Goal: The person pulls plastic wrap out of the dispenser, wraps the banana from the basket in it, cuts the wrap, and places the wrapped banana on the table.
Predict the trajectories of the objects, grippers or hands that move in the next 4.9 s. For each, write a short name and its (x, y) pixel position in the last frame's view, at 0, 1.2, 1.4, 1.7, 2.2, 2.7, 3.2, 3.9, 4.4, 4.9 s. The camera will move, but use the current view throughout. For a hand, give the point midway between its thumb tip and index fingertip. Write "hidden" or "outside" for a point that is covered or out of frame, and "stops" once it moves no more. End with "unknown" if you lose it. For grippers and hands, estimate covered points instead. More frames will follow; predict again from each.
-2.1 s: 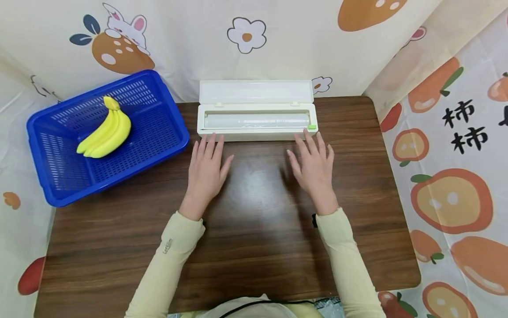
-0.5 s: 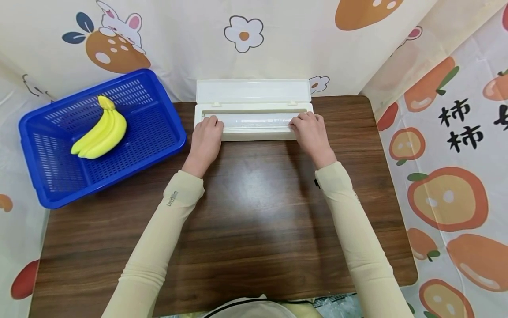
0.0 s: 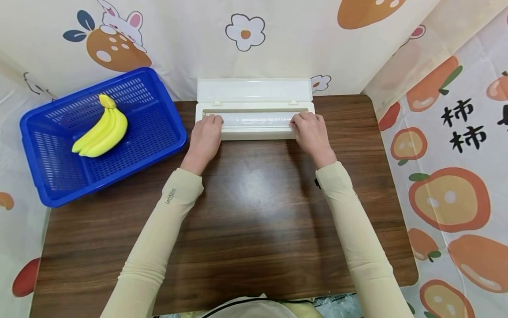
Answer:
left hand: (217, 123) (210, 124) (210, 123) (209, 123) (208, 121) (207, 121) (206, 119) (204, 118) (202, 117) (200, 113)
right hand: (293, 123) (298, 117) (301, 119) (303, 121) (306, 117) (309, 119) (312, 115) (314, 115) (315, 114) (317, 109)

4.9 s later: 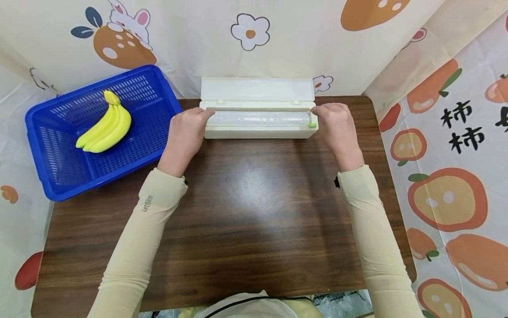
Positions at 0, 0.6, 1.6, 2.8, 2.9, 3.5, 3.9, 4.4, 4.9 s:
clear plastic wrap: (262, 116) (261, 114) (262, 115) (264, 115) (265, 114) (266, 112) (267, 110) stops
left hand: (205, 111) (204, 109) (203, 108) (200, 106) (200, 105) (198, 100) (196, 98) (193, 92) (187, 84)
right hand: (319, 109) (323, 106) (327, 103) (335, 105) (336, 104) (341, 101) (346, 98) (352, 93) (359, 91)

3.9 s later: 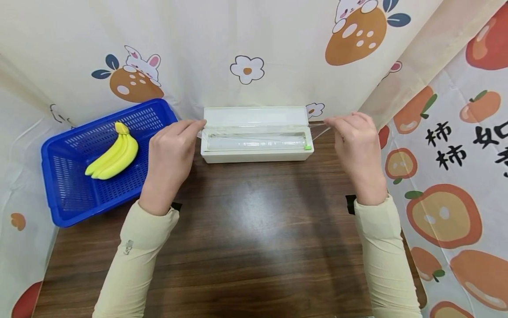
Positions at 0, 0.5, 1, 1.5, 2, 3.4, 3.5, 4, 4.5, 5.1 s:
clear plastic wrap: (262, 132) (263, 130) (263, 129) (264, 135) (263, 172) (259, 200) stops
left hand: (198, 122) (196, 117) (191, 110) (189, 121) (192, 186) (218, 240) (219, 239) (223, 234) (226, 242) (225, 238)
right hand: (332, 119) (336, 115) (342, 113) (350, 122) (346, 183) (305, 235) (303, 235) (302, 232) (302, 236) (306, 232)

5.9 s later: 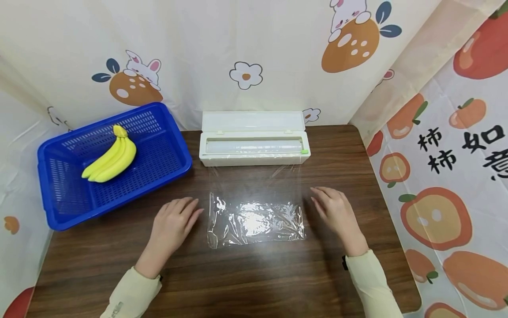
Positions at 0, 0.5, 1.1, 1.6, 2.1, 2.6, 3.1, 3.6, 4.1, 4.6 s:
left hand: (198, 205) (185, 187) (172, 172) (153, 164) (142, 159) (133, 157) (125, 154) (116, 150) (113, 146) (104, 136)
right hand: (314, 195) (313, 174) (309, 161) (309, 154) (307, 151) stops

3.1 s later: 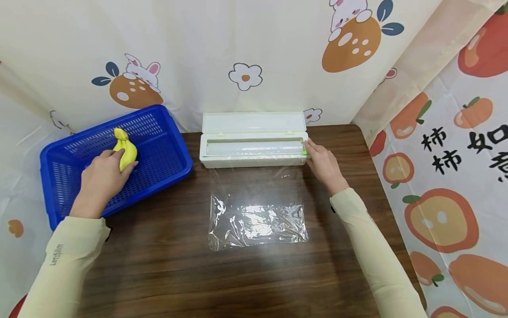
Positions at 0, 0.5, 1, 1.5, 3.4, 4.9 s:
left hand: (125, 157) (117, 153) (113, 148) (105, 139) unknown

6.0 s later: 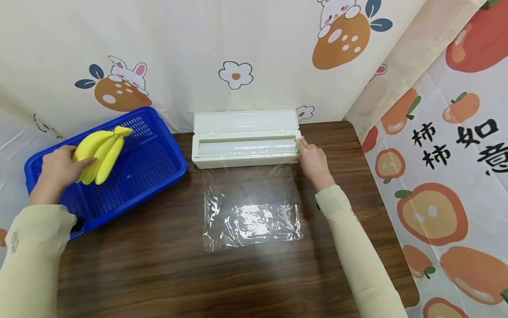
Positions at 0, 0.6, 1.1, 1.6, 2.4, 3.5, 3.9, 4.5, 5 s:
yellow banana bunch: (100, 155) (94, 149) (97, 144) (106, 142) (154, 148) (228, 177) (239, 183) (252, 196) (259, 205)
left hand: (78, 154) (74, 149) (76, 146) (85, 140) (134, 146) (212, 178) (226, 184) (240, 197) (247, 206)

